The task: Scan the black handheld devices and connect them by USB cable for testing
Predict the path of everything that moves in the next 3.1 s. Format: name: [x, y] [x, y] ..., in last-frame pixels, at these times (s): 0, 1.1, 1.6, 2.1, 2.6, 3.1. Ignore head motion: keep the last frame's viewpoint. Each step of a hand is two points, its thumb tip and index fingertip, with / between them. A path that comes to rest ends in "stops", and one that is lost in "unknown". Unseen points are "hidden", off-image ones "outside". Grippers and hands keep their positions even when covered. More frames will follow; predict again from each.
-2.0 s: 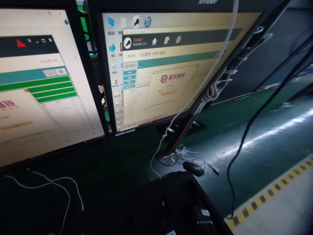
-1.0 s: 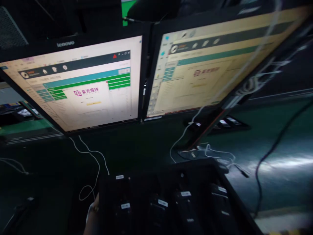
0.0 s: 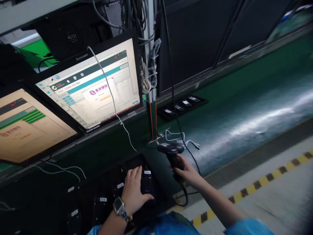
black handheld device: [147, 184] [146, 183] [144, 184] [136, 179] [128, 186] [132, 190]
white USB cable: [117, 117] [117, 117] [117, 117] [118, 118] [152, 119] [126, 133]
left hand: [152, 198]/[141, 166] [146, 191]/[139, 170] [151, 194]/[136, 167] [147, 195]/[131, 168] [124, 183]/[131, 176] [130, 189]/[138, 189]
right hand: [170, 165]/[170, 154] [171, 159]/[171, 154] [145, 156]/[146, 155] [144, 152]/[149, 156] [147, 185]/[148, 184] [144, 195]/[144, 197]

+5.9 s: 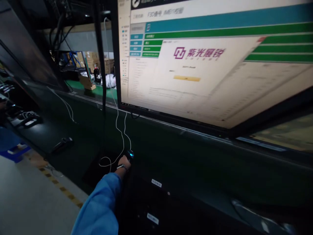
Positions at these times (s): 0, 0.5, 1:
black barcode scanner with blue trim: [129, 156] [108, 185] outside
white USB cable: [120, 134] [120, 134] [154, 139]
left hand: [131, 161]/[128, 159] [126, 203]/[119, 192] outside

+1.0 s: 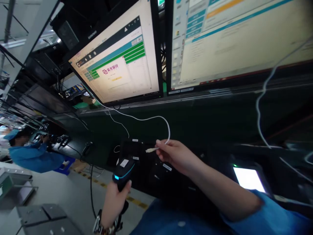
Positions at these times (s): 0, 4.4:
black barcode scanner with blue trim: [124, 173] [112, 167]
black handheld device: [135, 166] [136, 184]
white USB cable: [139, 119] [136, 134]
left hand: [129, 180]/[127, 188] [125, 170]/[134, 171]
right hand: [154, 142]/[156, 149] [150, 175]/[156, 174]

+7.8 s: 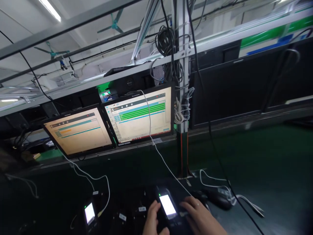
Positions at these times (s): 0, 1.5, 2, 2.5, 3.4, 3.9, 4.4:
black barcode scanner: [201, 198] [200, 201] [200, 196] [184, 207] [189, 196] [192, 197] hidden
black handheld device: [169, 209] [172, 216] stops
black handheld device: [142, 217] [148, 226] [136, 223] [143, 209] [134, 198] [129, 220] [135, 207]
white USB cable: [153, 140] [169, 137] [182, 133] [141, 147] [157, 142] [172, 141] hidden
left hand: outside/[161, 205] outside/[139, 210] [139, 231]/[137, 212] [155, 221]/[135, 194] [143, 202]/[130, 188] [126, 209]/[137, 211] [141, 212]/[130, 202]
right hand: [190, 215]/[177, 206] [201, 208]/[205, 214] [198, 199]/[204, 205] [190, 225]/[182, 206] [191, 211]/[187, 193] [197, 204]/[195, 194] unknown

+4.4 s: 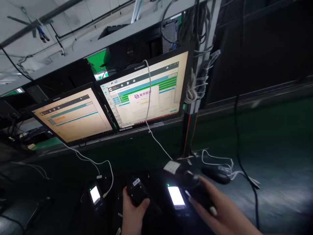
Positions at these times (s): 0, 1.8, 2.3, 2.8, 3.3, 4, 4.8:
black barcode scanner: hidden [192, 171] [197, 188] stops
black handheld device: [139, 193] [140, 208] [146, 206] [148, 204] [138, 199] [145, 207] [138, 194]
white USB cable: hidden [174, 122] [155, 132] [160, 130] [158, 130] [159, 133] [157, 130]
left hand: [146, 196]/[134, 185] [132, 193]/[143, 192] [141, 193]/[148, 198] [147, 195]/[146, 193] [135, 190]/[138, 189] [140, 193]/[148, 196] [137, 186]/[136, 181]

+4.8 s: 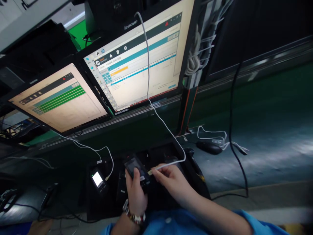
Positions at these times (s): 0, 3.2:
left hand: [135, 166]/[134, 162] [83, 189]/[80, 189]
right hand: [149, 169]/[153, 177] [120, 164]/[116, 167]

